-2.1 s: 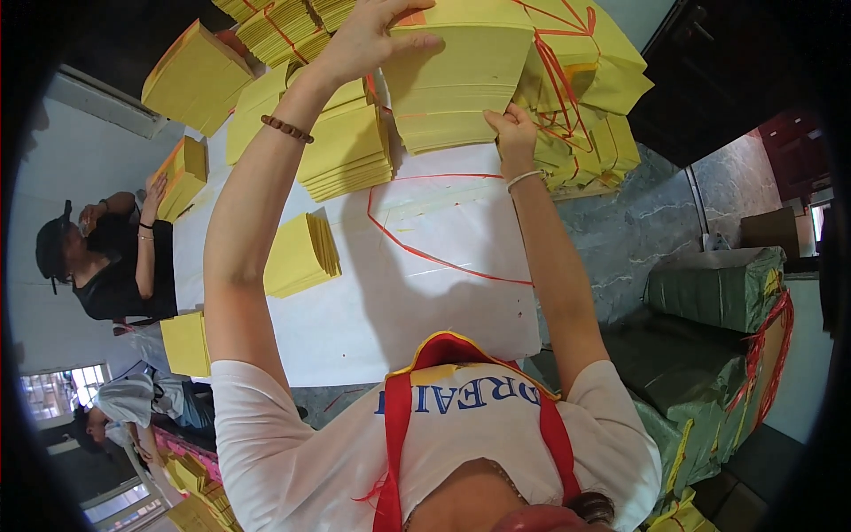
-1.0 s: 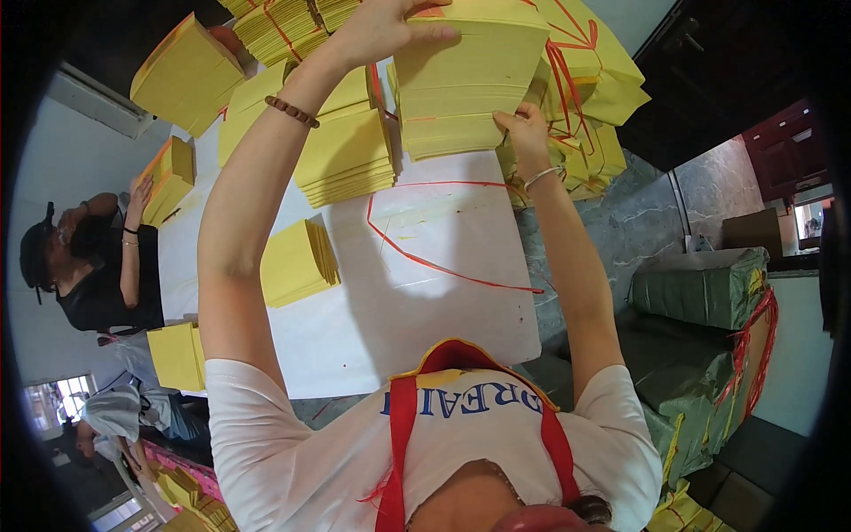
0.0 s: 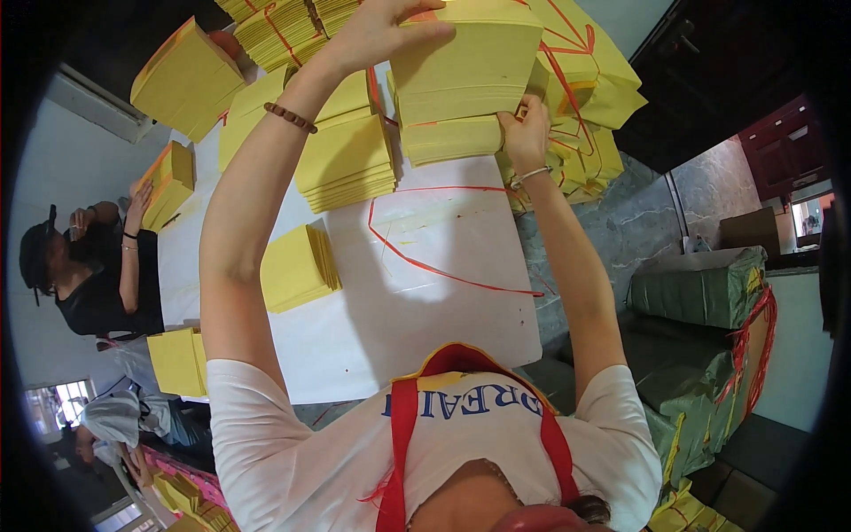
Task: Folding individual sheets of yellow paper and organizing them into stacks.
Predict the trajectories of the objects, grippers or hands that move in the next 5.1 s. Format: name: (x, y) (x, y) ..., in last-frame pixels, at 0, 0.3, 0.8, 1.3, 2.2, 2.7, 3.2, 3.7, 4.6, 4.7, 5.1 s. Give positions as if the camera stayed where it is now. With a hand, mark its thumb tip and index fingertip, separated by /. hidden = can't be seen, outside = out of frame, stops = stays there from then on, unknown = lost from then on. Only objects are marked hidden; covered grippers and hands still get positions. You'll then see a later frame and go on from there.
thick stack of yellow paper with silver foil: (463, 61) (455, 44) (456, 42) (430, 43) (444, 113) (439, 289) (442, 297) (438, 288) stops
red plastic string: (555, 69) (555, 69) (555, 69) (555, 69) (555, 69) (555, 69) (476, 315) (471, 236) (453, 258) (467, 273) (417, 130)
left hand: (450, 26)/(438, 1) (423, 1)/outside outside/(380, 12) (369, 2)/(386, 10) (381, 100)/(377, 60) (395, 318)/(378, 253) (403, 323)/(377, 268) (373, 261)/(381, 237) (379, 274)/(380, 253) (385, 272)/(386, 250) (319, 77)/(330, 87)
right hand: (500, 111)/(516, 100) (502, 109)/(512, 95) (529, 91)/(504, 87) (506, 53)/(478, 56) (549, 165)/(504, 155) (480, 301)/(461, 289) (502, 305)/(506, 274) (521, 191)/(529, 177) (466, 132)/(461, 130) (482, 129)/(483, 118) (537, 60)/(543, 48)

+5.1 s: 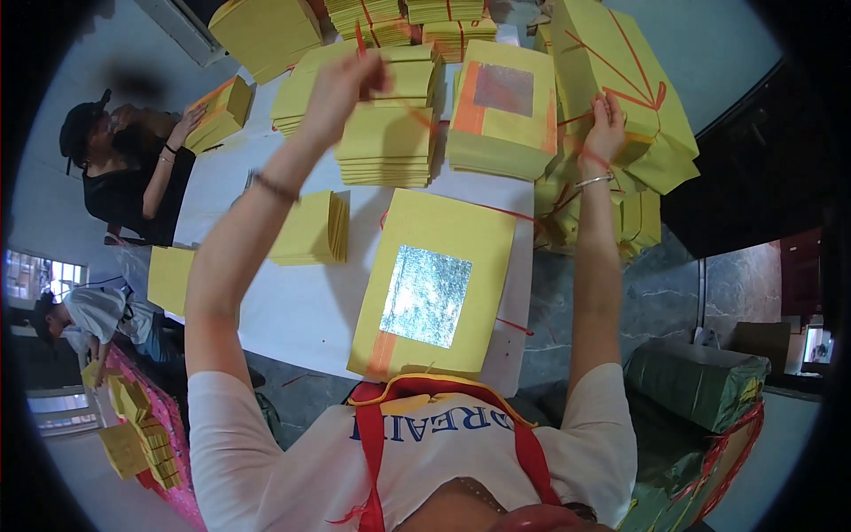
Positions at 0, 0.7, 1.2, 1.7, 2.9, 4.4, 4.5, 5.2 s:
red plastic string: (465, 137) (522, 82) (528, 71) (524, 86) (505, 94) (530, 89) (529, 88) (538, 89)
left hand: (378, 55)/(387, 68) (521, 80)/(545, 39) (512, 41)/(514, 42) (519, 96)/(517, 101) (454, 77)/(456, 79) (503, 76)/(520, 72) (517, 69)/(531, 63) (523, 84)/(524, 79)
right hand: (598, 100)/(607, 90) (516, 72)/(507, 86) (559, 53)/(536, 50) (556, 68)/(550, 67) (578, 117)/(570, 137) (525, 80)/(518, 81) (522, 83)/(514, 85) (535, 83)/(537, 76)

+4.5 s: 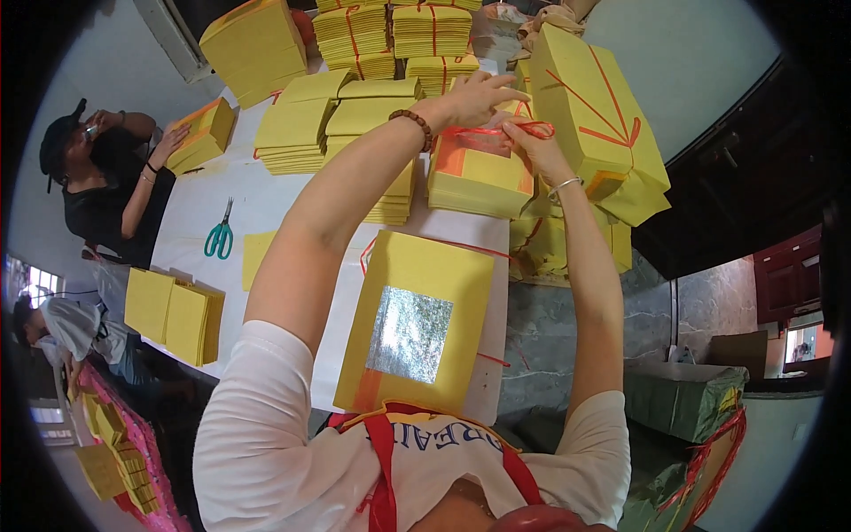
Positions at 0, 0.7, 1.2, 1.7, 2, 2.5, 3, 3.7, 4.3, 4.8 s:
thick stack of yellow paper with silver foil: (416, 325) (416, 325) (416, 325) (416, 325) (416, 325) (420, 323) (422, 329) (396, 355) (402, 347) (402, 347)
red plastic string: (512, 128) (521, 129) (516, 134) (511, 120) (491, 125) (478, 134) hidden hidden hidden hidden
left hand: (501, 109)/(516, 103) (507, 124)/(507, 118) (513, 121)/(523, 118) (497, 106)/(500, 104) (481, 100)/(487, 96) (340, 219)/(363, 204) (360, 311)/(382, 302) (363, 416)/(375, 391) (355, 412)/(388, 406) (350, 410)/(375, 403)
right hand: (505, 124)/(498, 124) (519, 123)/(520, 116) (524, 126)/(527, 117) (520, 131)/(527, 131) (518, 153)/(524, 147) (520, 277)/(494, 263) (476, 336)/(459, 316) (496, 383)/(488, 335) unknown

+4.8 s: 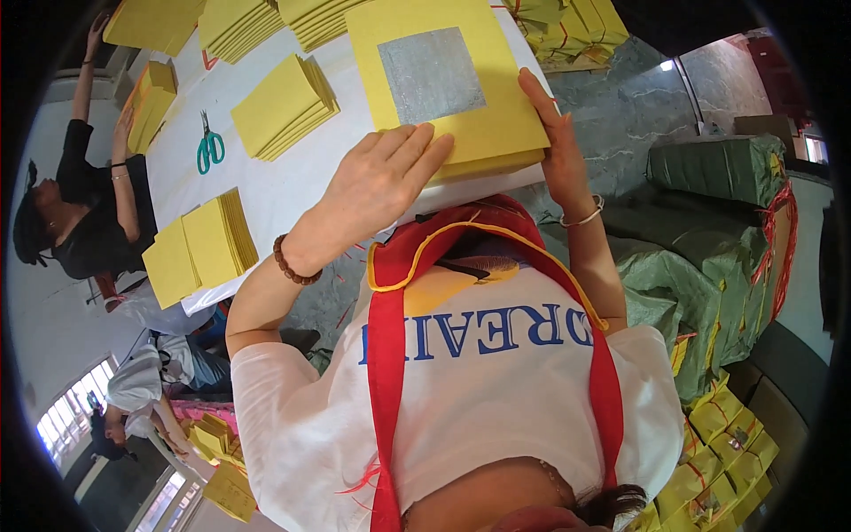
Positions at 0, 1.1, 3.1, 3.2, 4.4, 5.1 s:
left hand: (419, 173)/(444, 138) (422, 184)/(445, 147) (414, 130)/(413, 139) (417, 131)/(416, 139) (399, 115)/(402, 110) (393, 88)/(388, 86)
right hand: (569, 113)/(522, 77) (578, 118)/(516, 83) (528, 127)/(508, 105) (522, 126)/(507, 105) (511, 117)/(508, 95) (503, 92)/(502, 67)

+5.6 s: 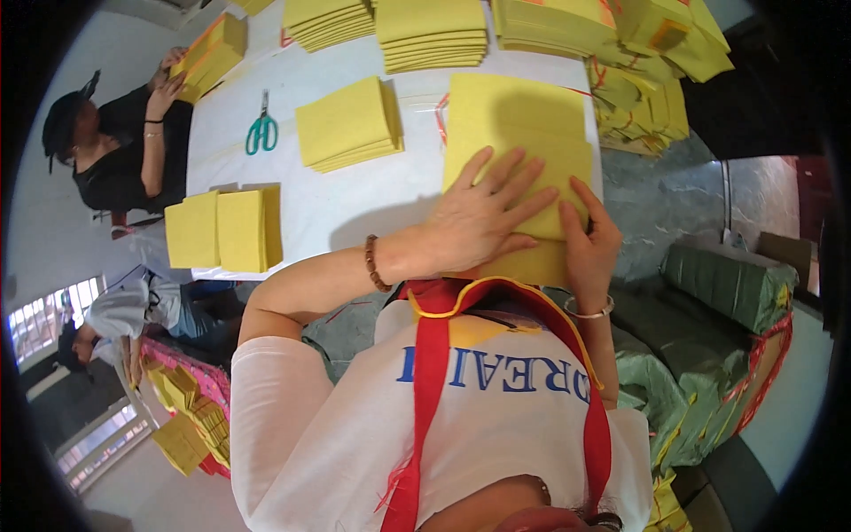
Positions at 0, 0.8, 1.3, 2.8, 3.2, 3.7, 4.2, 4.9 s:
thin bunch of yellow paper sheets: (519, 184) (500, 189) (373, 147) (341, 121) (345, 128) (348, 115) (343, 115) (350, 139)
left hand: (530, 244)/(554, 192) (530, 232)/(553, 192) (401, 141)/(417, 104) (354, 145)/(359, 114) (363, 157)/(365, 125) (367, 143)/(373, 116) (372, 133)/(367, 107) (469, 258)/(474, 246)
right hand: (566, 206)/(574, 180) (530, 253)/(551, 199) (627, 226)/(625, 196) (579, 231)/(583, 208) (579, 229)/(584, 205) (576, 228)/(582, 205) (571, 237)/(568, 219) (583, 236)/(564, 225)

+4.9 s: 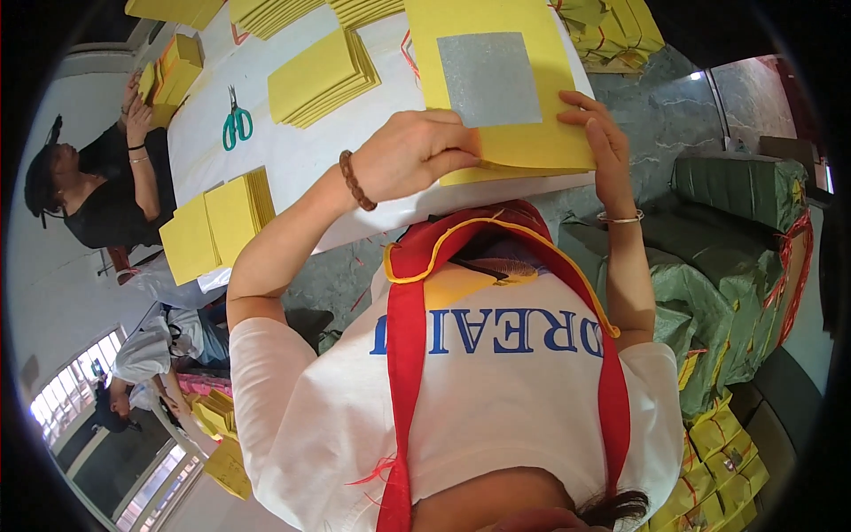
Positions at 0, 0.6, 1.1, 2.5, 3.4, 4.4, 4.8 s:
thin bunch of yellow paper sheets: (497, 98) (498, 93) (499, 94) (498, 93) (501, 95) (513, 150) (503, 87)
left hand: (468, 164)/(472, 152) (465, 143)/(466, 145) (464, 143)/(465, 148) (458, 155)/(502, 145) (460, 163)/(468, 152) (439, 168)/(457, 149) (437, 100)/(436, 101)
right hand: (584, 121)/(561, 117) (594, 138)/(561, 113) (568, 162)/(557, 114) (564, 126)/(557, 111) (574, 143)/(567, 123) (566, 164)/(560, 140) (561, 117)/(561, 87)

